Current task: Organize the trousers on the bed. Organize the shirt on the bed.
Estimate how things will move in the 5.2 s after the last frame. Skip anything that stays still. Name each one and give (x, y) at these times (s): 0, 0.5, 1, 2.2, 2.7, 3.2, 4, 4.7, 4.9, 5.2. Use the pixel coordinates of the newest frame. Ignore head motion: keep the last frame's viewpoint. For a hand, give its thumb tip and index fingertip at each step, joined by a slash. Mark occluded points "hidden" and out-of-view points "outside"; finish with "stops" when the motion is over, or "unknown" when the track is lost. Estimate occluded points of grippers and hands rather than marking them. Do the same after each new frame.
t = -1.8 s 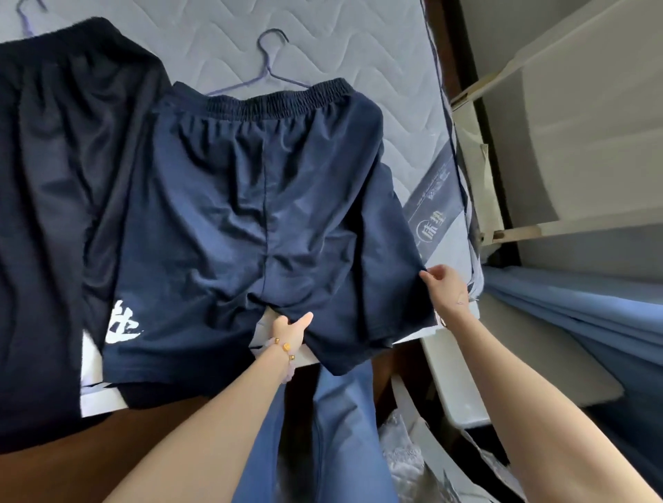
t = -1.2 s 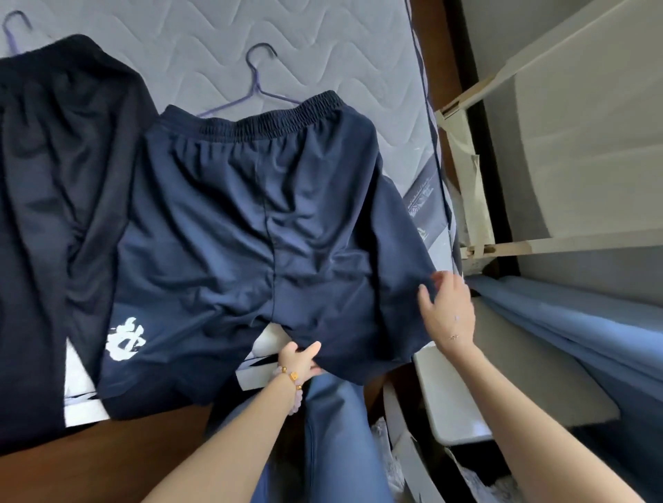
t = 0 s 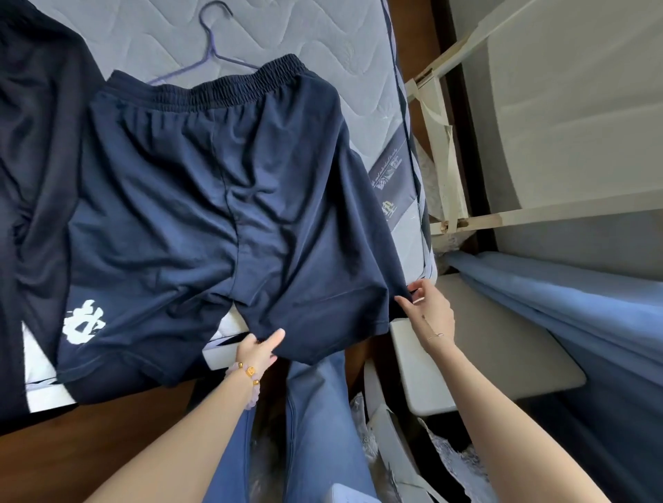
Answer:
navy shorts on purple hanger: (233, 218) (241, 225) (250, 225) hidden hidden hidden hidden hidden hidden hidden
left hand: (284, 333)/(280, 333) (295, 348)/(293, 342) (179, 364)/(177, 366) unknown
right hand: (399, 297)/(406, 294) (435, 288)/(431, 290) (372, 291)/(373, 281) unknown

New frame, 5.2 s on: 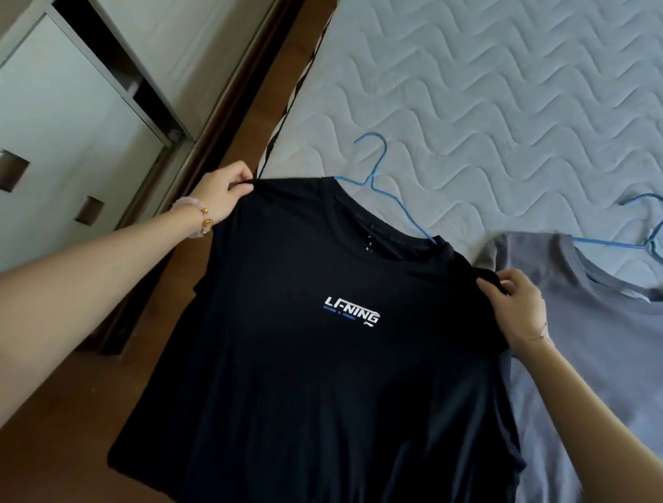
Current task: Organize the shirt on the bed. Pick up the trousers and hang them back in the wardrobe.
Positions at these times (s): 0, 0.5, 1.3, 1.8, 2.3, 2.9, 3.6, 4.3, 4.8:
black Li-Ning T-shirt on blue hanger: (331, 358) (320, 350) (343, 308) (330, 322) (316, 290) (316, 290) (316, 290) hidden hidden
left hand: (249, 183)/(248, 185) (248, 172)/(254, 172) (263, 128)/(271, 117) (259, 186)/(266, 164) outside outside outside outside outside
right hand: (478, 278)/(486, 282) (439, 257)/(447, 257) (467, 194)/(468, 172) (511, 308)/(515, 290) outside outside outside outside outside

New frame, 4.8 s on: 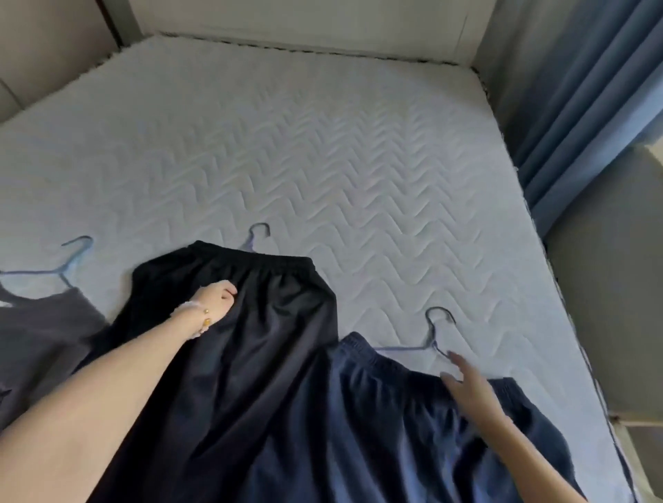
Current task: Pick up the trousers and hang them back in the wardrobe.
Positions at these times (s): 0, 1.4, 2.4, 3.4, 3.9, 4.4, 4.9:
navy shorts on purple hanger: (409, 451) outside hidden hidden hidden hidden hidden
black trousers on purple hanger: (223, 373) outside hidden hidden hidden hidden hidden
left hand: (228, 296)/(238, 293) outside unknown
right hand: (441, 374)/(446, 353) (517, 152)/(503, 139) unknown

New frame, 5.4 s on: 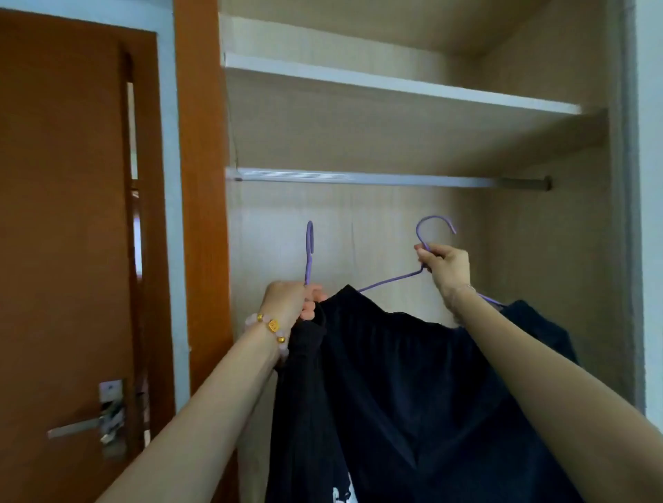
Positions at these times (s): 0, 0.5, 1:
navy shorts on purple hanger: (435, 415) (423, 327) (416, 284)
black trousers on purple hanger: (302, 425) (291, 330) (310, 294)
left hand: (309, 291)/(322, 291) (302, 224)/(317, 224) (306, 191)/(319, 191)
right hand: (419, 252)/(414, 248) (408, 211)/(402, 211) (378, 182)/(367, 178)

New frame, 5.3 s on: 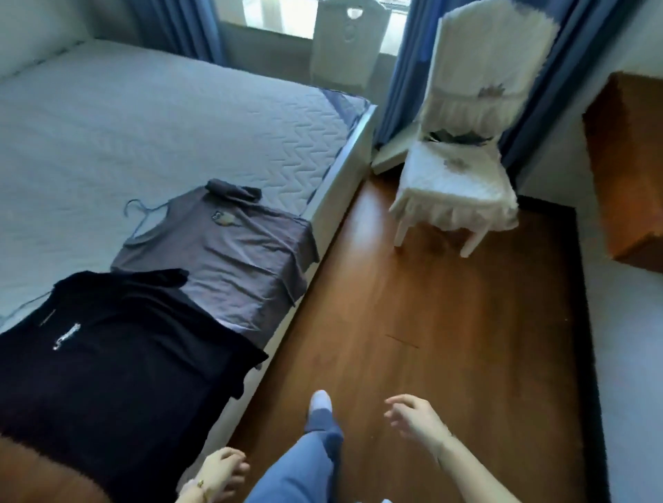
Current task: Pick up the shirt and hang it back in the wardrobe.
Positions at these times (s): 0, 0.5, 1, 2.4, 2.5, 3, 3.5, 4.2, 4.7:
black Li-Ning T-shirt on blue hanger: (114, 373) (114, 373) (114, 373) (135, 387) (130, 377) (126, 337) outside outside outside
gray cat-print T-shirt on blue hanger: (228, 254) (228, 254) (228, 254) (214, 255) (212, 254) (185, 225) (164, 330) outside outside

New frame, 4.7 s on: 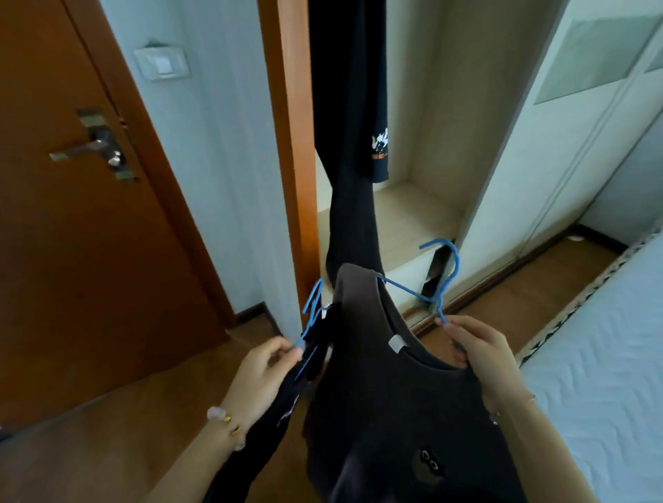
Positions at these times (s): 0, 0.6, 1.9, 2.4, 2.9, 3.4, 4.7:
black Li-Ning T-shirt on blue hanger: (269, 430) (386, 202) outside outside outside outside outside
gray cat-print T-shirt on blue hanger: (399, 425) (454, 262) outside outside outside outside (455, 8)
left hand: (301, 352)/(300, 366) (419, 186)/(420, 192) outside outside outside outside outside
right hand: (443, 324)/(432, 323) (501, 224)/(494, 221) outside outside outside outside outside

